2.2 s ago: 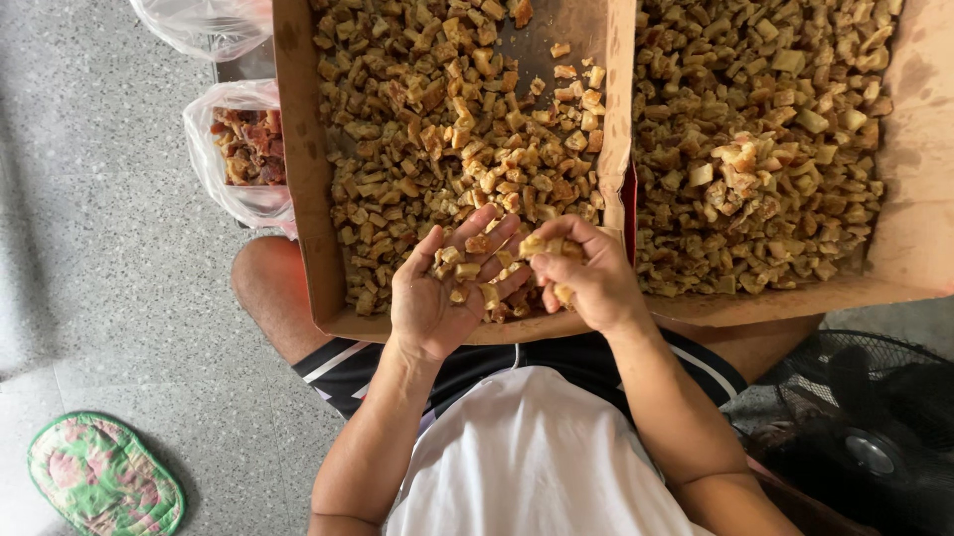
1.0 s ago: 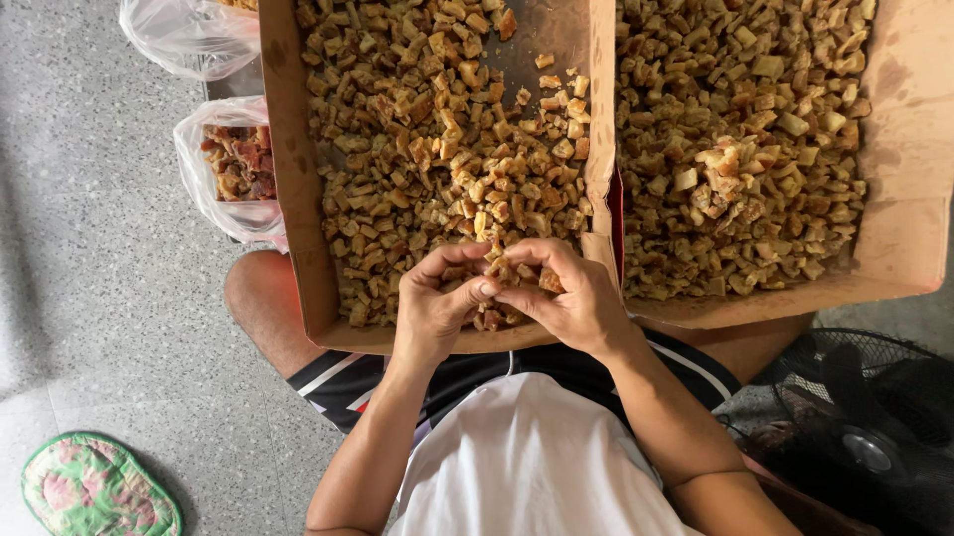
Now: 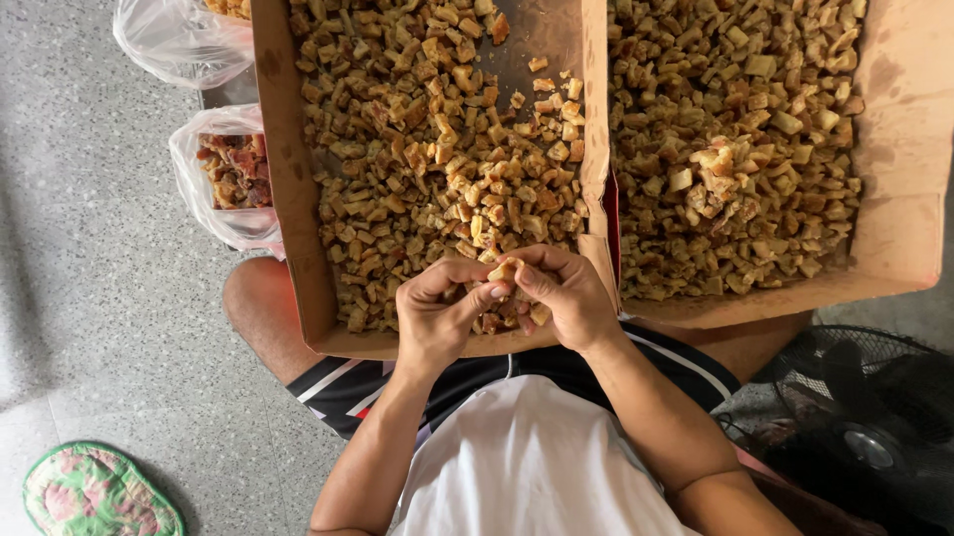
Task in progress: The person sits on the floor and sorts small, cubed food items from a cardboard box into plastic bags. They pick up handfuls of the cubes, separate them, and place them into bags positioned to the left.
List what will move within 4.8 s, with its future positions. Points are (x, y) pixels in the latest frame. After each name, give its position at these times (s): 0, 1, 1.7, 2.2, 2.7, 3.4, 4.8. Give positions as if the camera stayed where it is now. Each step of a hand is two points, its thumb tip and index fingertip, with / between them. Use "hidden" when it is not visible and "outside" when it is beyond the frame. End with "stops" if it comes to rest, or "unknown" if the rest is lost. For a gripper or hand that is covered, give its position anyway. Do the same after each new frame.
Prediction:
handful of golden food cubes: (502, 277) (486, 275) (500, 275) (541, 264) (523, 260) (499, 272) hidden
left hand: (500, 286)/(494, 273) (477, 279)/(474, 270) (436, 257)/(454, 218) (428, 254)/(453, 245) (500, 280)/(501, 266) (479, 286)/(473, 275) (406, 238)/(391, 225)
right hand: (525, 272)/(504, 262) (491, 292)/(485, 254) (543, 243)/(515, 230) (575, 236)/(535, 214) (572, 237)/(532, 213) (532, 237)/(493, 237) (417, 179)/(446, 161)

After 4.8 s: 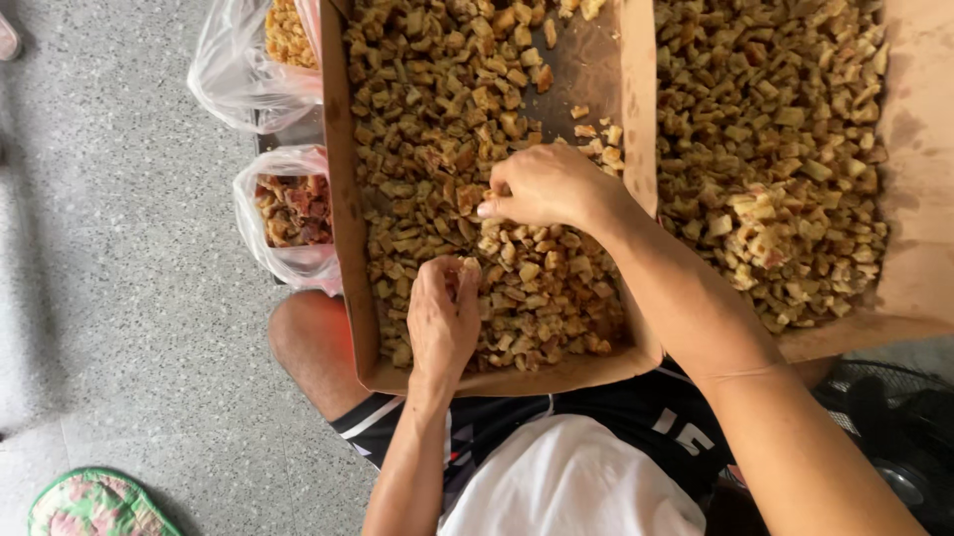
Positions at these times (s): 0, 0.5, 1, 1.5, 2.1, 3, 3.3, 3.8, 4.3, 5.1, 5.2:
handful of golden food cubes: hidden hidden outside (462, 121) (539, 312) (554, 318) (552, 311) (547, 312) (547, 310) (535, 312) (535, 320)
left hand: (471, 272)/(457, 259) (465, 193)/(458, 163) outside (457, 143)/(460, 156) (532, 336)/(533, 304) (525, 332)/(526, 281) (545, 342)/(540, 290) (550, 340)/(536, 292) (564, 334)/(553, 307) (536, 327)/(544, 316) (539, 328)/(546, 323)
right hand: (484, 214)/(507, 197) (488, 95)/(494, 93) outside (479, 142)/(469, 143) (580, 345)/(567, 301) (635, 298)/(608, 305) (586, 325)/(577, 287) (570, 322)/(572, 288) (583, 310)/(570, 287) (582, 311)/(554, 309) (603, 301)/(569, 301)

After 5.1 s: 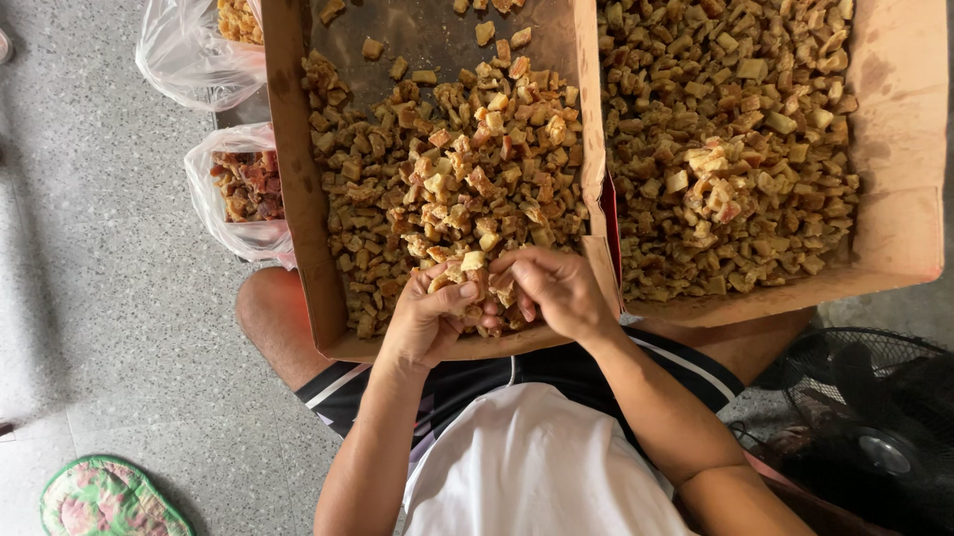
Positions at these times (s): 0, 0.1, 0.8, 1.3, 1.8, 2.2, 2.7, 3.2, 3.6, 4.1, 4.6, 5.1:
handful of golden food cubes: (471, 274) (471, 280) (483, 288) (492, 287) (489, 289) (508, 281) (475, 287) (467, 280) (477, 270) (490, 265) (494, 262) (519, 278)
left hand: (469, 286)/(479, 276) (471, 287)/(481, 283) (509, 306)/(506, 285) (490, 278)/(499, 277) (480, 264)/(501, 271) (475, 268)/(494, 237) (457, 293)/(465, 235) (438, 289)/(435, 230) (478, 305)/(463, 241) (481, 277)/(478, 235) (460, 279)/(467, 233) (475, 287)/(489, 254)
right hand: (517, 270)/(495, 273) (536, 257)/(507, 262) (538, 267)/(516, 274) (520, 280)/(508, 293) (504, 296)/(502, 298) (543, 230)/(516, 254) (492, 286)/(485, 282) (542, 263)/(527, 268) (495, 286)/(488, 274) (507, 274)/(502, 268) (567, 238)/(544, 252) (551, 250)/(531, 252)

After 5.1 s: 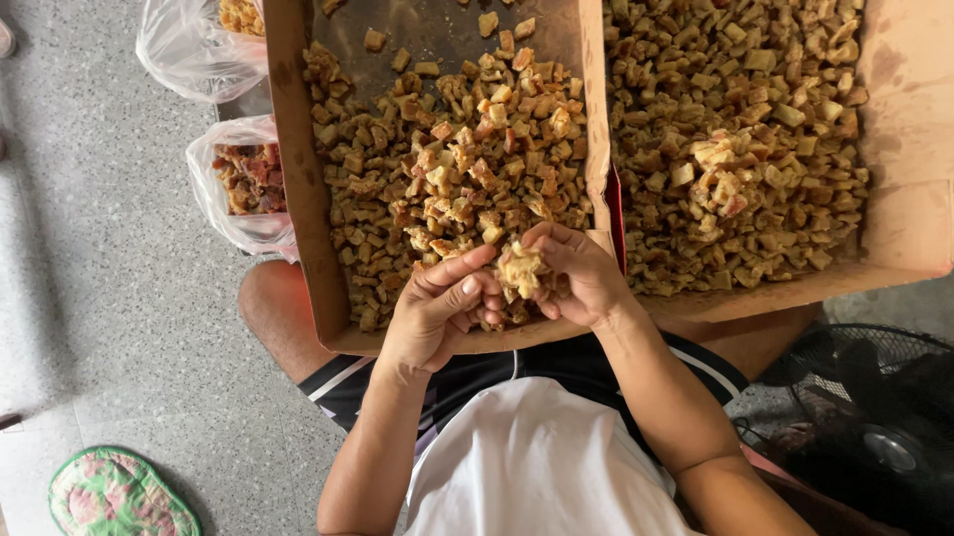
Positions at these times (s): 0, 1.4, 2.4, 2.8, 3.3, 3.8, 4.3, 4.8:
handful of golden food cubes: (519, 271) (518, 277) (496, 278) (513, 260) (485, 274) (496, 276) (497, 290) (511, 282)
left hand: (474, 280)/(488, 247) (445, 277)/(480, 229) (498, 299)/(491, 254) (485, 284)/(490, 256) (486, 289)/(480, 268) (469, 276)/(478, 256) (468, 259)/(488, 270) (464, 264)/(474, 234)
right hand: (551, 242)/(531, 245) (553, 241)/(537, 248) (516, 284)/(507, 269) (543, 258)/(530, 247) (498, 298)/(493, 265) (528, 273)/(513, 269) (522, 280)/(504, 288) (539, 244)/(527, 272)

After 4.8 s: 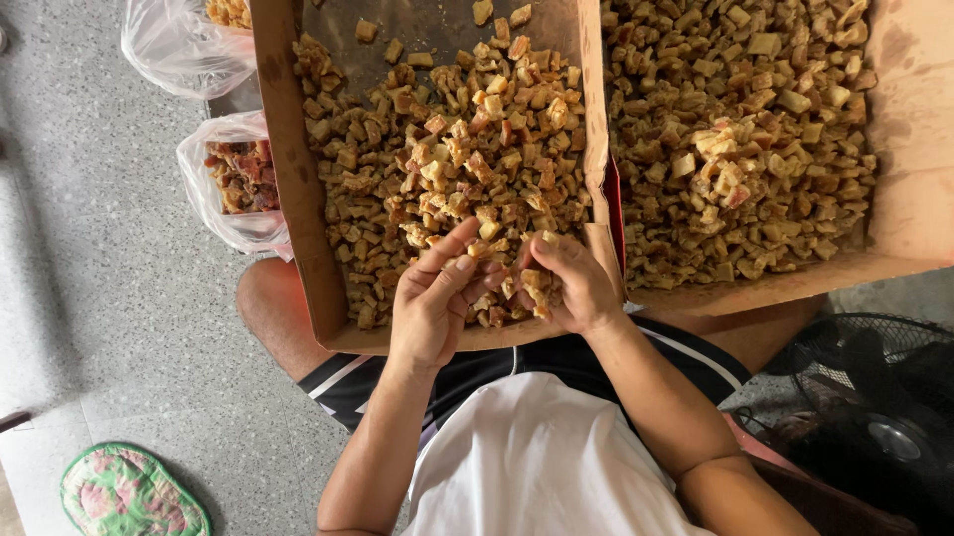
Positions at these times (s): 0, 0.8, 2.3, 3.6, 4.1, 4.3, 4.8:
handful of golden food cubes: (510, 277) (490, 269) hidden hidden hidden hidden hidden
left hand: (461, 259)/(471, 228) (476, 275)/(467, 268) (450, 191)/(417, 146) (486, 284)/(478, 246) (469, 273)/(476, 251) (499, 283)/(498, 256) (483, 261)/(493, 282)
right hand: (538, 238)/(527, 267) (495, 270)/(488, 262) (524, 162)/(519, 142) (533, 285)/(515, 246) (547, 255)/(528, 248) (549, 251)/(534, 241) (527, 278)/(505, 253)

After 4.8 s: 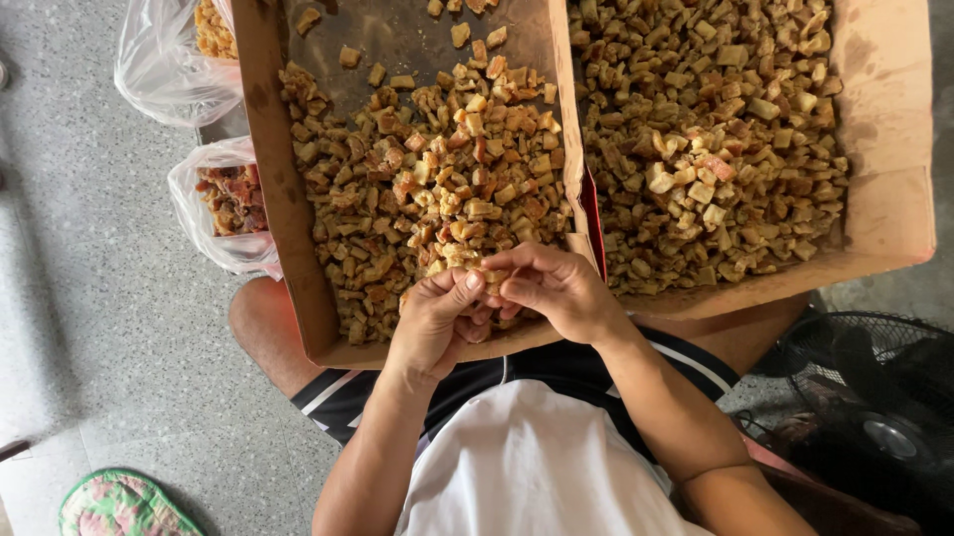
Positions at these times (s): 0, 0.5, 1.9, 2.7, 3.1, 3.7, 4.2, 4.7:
clump of golden food cubes: hidden hidden (446, 293) (485, 266) (489, 272) (486, 264) (468, 272) (465, 272)
left hand: (470, 272)/(481, 292) (491, 297)/(487, 288) (428, 317)/(406, 265) (478, 309)/(460, 235) (487, 313)/(476, 259) (465, 282)/(464, 249) (424, 274)/(439, 248) (470, 287)/(456, 266)
right hand: (512, 287)/(491, 263) (506, 281)/(495, 270) (472, 314)/(466, 275) (508, 270)/(491, 232) (501, 294)/(483, 239) (527, 245)/(487, 224) (524, 251)/(508, 242) (488, 277)/(483, 271)

